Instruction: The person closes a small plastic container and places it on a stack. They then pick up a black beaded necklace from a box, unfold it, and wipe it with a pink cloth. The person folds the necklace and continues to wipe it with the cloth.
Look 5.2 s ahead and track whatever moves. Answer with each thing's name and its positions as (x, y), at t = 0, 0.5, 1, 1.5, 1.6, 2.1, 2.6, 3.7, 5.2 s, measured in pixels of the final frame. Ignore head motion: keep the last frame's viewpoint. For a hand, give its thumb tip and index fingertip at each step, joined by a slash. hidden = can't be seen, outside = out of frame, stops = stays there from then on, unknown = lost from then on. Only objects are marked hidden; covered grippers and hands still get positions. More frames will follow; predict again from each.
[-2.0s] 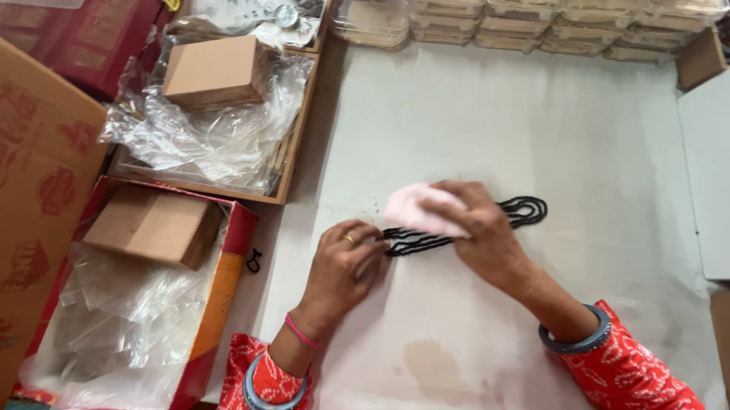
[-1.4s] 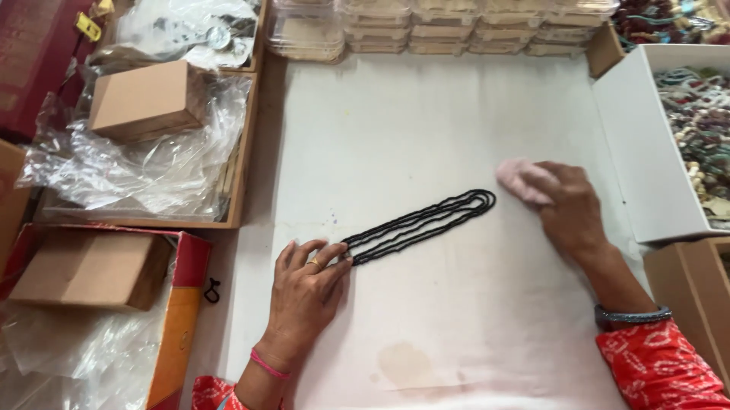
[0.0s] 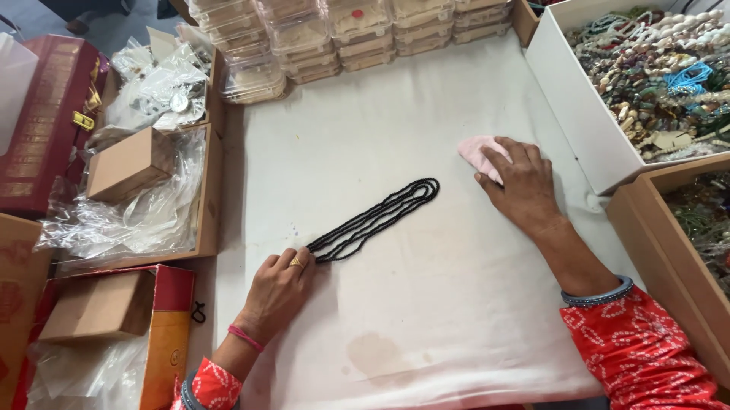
black beaded necklace: (374, 220) (392, 208) (430, 111) (391, 181) (391, 181) (392, 174) (384, 194) (387, 192) (376, 200)
pink cloth: (484, 156) (482, 156) (481, 161) (484, 159) (487, 157) (358, 228) (445, 143) (457, 133) (525, 141)
left hand: (304, 272)/(308, 255) (355, 177)/(357, 167) (391, 80)/(387, 57) (329, 240)/(327, 229) (324, 249)/(324, 235) (355, 269)/(346, 239) (354, 269)/(346, 239) (353, 271)/(349, 244) (336, 258)/(327, 236)
right hand: (480, 180)/(484, 151) (481, 179)/(485, 151) (489, 178)/(486, 154) (488, 177)/(483, 155) (495, 171)/(487, 148) (378, 221)/(346, 216) (458, 148)/(442, 128) (473, 148)/(442, 131) (465, 175)/(449, 153)

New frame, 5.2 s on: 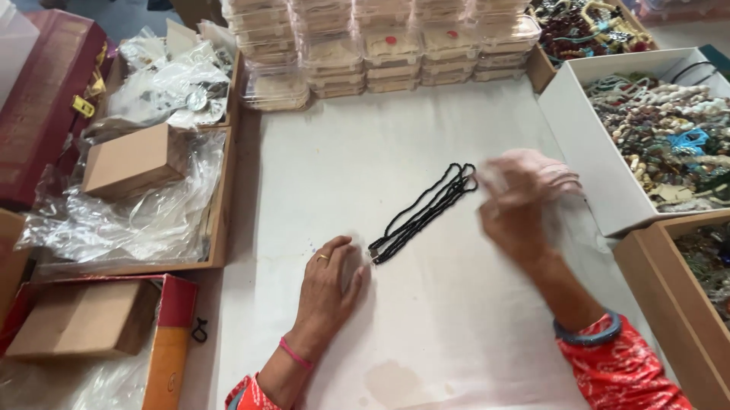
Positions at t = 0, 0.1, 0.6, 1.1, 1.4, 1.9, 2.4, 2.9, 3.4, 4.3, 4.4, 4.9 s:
black beaded necklace: (424, 212) (424, 212) (435, 205) (449, 208) (451, 198) (447, 193) (449, 197) (430, 222) (435, 234) (387, 215) (385, 217) (410, 227)
left hand: (360, 272)/(352, 249) (356, 270)/(348, 247) (358, 272)/(349, 246) (378, 216)/(370, 192) (381, 204)/(379, 190) (388, 215)/(390, 200) (388, 221)/(409, 222) (404, 237)/(409, 255) (420, 262)/(430, 269) (329, 184)/(359, 168) (336, 186)/(363, 171) (393, 221)/(412, 218)
right hand: (491, 200)/(478, 177) (431, 227)/(420, 215) (384, 244)/(381, 236) (384, 252)/(386, 241) (399, 241)/(399, 229) (414, 224)/(408, 215) (410, 229)/(405, 221) (414, 226)/(409, 214) (440, 200)/(431, 187) (416, 219)/(419, 206) (412, 226)/(413, 214) (410, 230)/(408, 218)

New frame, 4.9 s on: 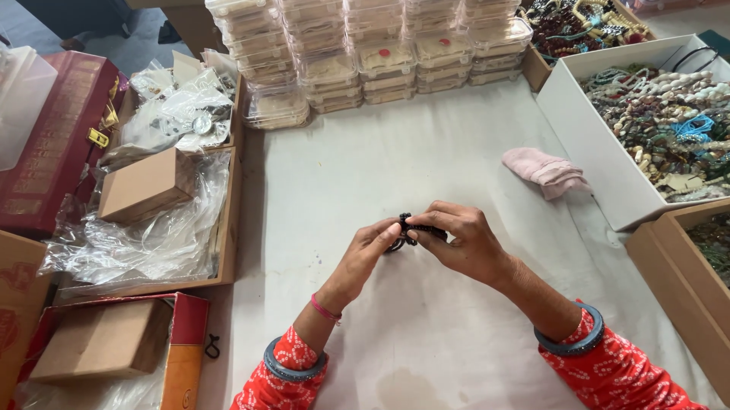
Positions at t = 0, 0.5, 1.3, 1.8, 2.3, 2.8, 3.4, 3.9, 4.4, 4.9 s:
black beaded necklace: (408, 230) (411, 237) (386, 222) (413, 233) (405, 230) (382, 213) (389, 218) (412, 209) (420, 245) (438, 216)
left hand: (394, 226)/(414, 222) (402, 239)/(406, 247) (362, 206)/(382, 189) (417, 251)/(419, 227) (399, 233)/(407, 232) (364, 206)/(373, 200) (381, 216)/(380, 208) (376, 218)/(383, 222) (430, 255)/(426, 211) (392, 233)/(381, 236)
right hand: (412, 234)/(409, 223) (419, 232)/(416, 217) (412, 234)/(401, 222) (421, 237)/(404, 217) (419, 228)/(410, 215) (417, 224)/(411, 218) (425, 217)/(420, 210) (459, 187)/(452, 178) (430, 240)/(418, 231) (513, 171)/(506, 156)

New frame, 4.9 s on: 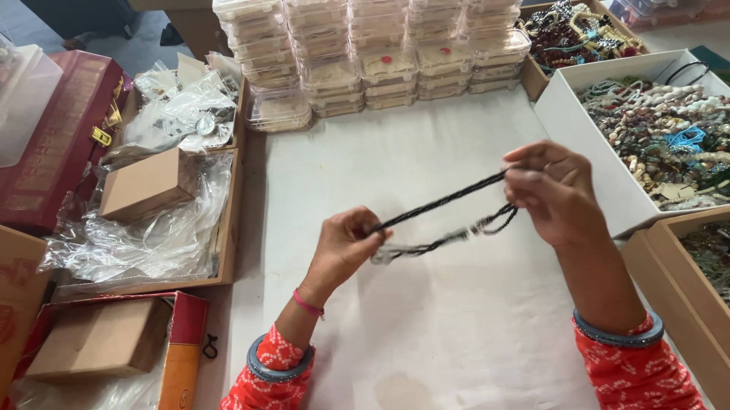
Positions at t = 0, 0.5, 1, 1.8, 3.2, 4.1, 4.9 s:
black beaded necklace: (439, 219) (435, 199) (421, 238) (428, 239) (424, 243) (383, 220) (386, 217)
left hand: (394, 234)/(382, 238) (356, 210)/(354, 185) (387, 226)/(396, 191) (391, 226)/(416, 204) (427, 255)/(425, 218) (366, 212)/(363, 182) (367, 213)/(363, 185)
right hand: (514, 175)/(507, 161) (512, 165)/(510, 153) (437, 253)/(422, 237) (447, 215)/(437, 196) (427, 243)/(416, 223) (405, 244)/(396, 227) (411, 238)/(406, 218)

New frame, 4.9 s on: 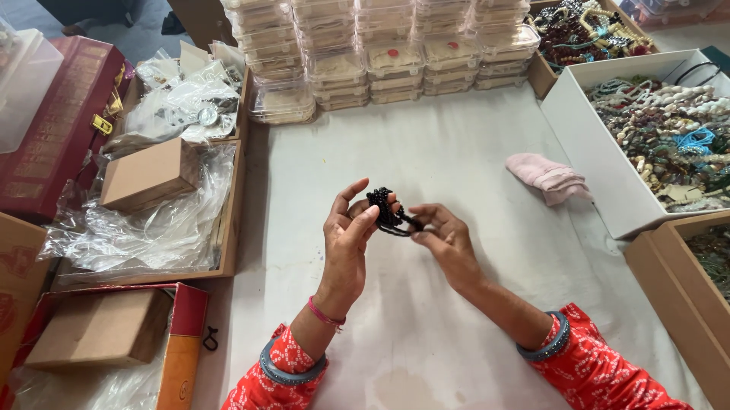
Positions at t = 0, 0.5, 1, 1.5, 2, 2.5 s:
black beaded necklace: (390, 213) (405, 219) (408, 226) (403, 235) (423, 228) (461, 209)
left hand: (372, 209)/(368, 181) (388, 217)/(383, 187) (402, 232)/(400, 200) (404, 243)/(402, 199) (422, 230)/(415, 200) (445, 212)/(444, 188)
right hand: (415, 235)/(410, 215) (429, 233)/(418, 214) (423, 234)/(410, 214) (413, 241)/(408, 195) (431, 231)/(421, 206) (469, 201)/(474, 183)

